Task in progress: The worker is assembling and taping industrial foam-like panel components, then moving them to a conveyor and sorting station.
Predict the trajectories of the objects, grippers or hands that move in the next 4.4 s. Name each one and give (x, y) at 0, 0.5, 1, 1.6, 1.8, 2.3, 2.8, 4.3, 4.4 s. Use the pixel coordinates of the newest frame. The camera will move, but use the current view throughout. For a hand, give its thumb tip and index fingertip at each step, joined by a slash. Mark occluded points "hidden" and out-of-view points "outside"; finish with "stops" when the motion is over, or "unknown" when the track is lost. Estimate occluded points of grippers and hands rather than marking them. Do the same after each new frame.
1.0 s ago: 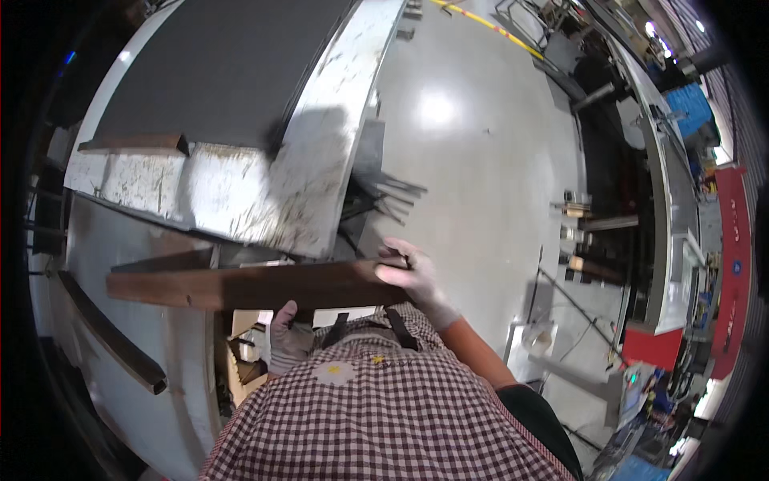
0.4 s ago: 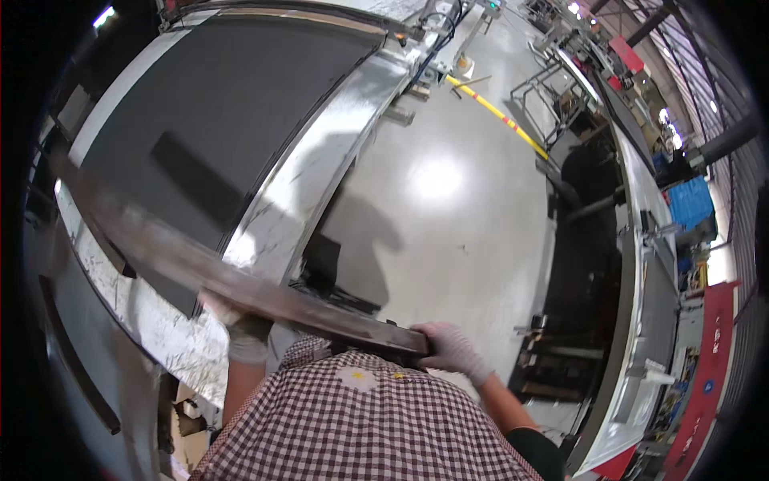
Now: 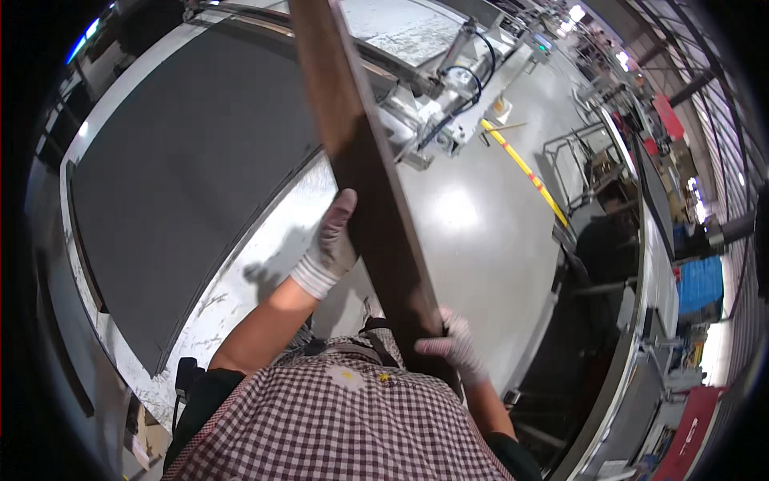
long rusty brown metal bar: (363, 174) (380, 48) (353, 18) stops
taped bundle of gray foam strips: hidden (313, 19) (313, 19) (324, 13) (325, 10) outside outside outside outside
left hand: (343, 193)/(371, 186) (308, 129)/(306, 118) (294, 107)/(275, 102) (358, 77)/(348, 71) (358, 77)/(349, 70) (359, 80)/(350, 70) (361, 78)/(352, 69) (238, 173)/(215, 163) (224, 184)/(200, 176)
right hand: (416, 346)/(420, 323) (380, 57)/(384, 65) (353, 28)/(360, 26) (352, 53)/(350, 56) (350, 47)/(351, 48) (344, 20)/(351, 17) (385, 7)/outside (300, 20)/(303, 19) (301, 26)/(305, 23)

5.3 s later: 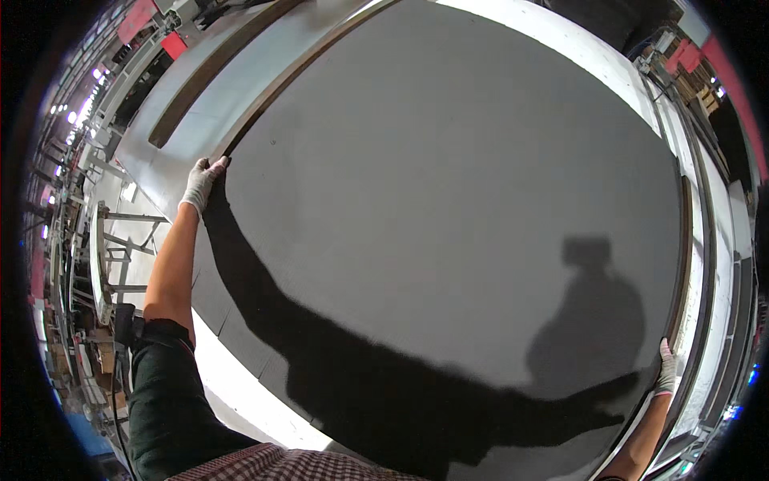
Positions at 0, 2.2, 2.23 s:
long rusty brown metal bar: (682, 283) (293, 141) (294, 140)
large dark gray foam slab of strips: (439, 228) (255, 134) (260, 130)
left hand: (225, 158)/(214, 159) (154, 220)/(160, 215) (153, 218)/(159, 213)
right hand: (663, 340)/(660, 340) (314, 88)/(338, 84) (308, 85)/(335, 82)

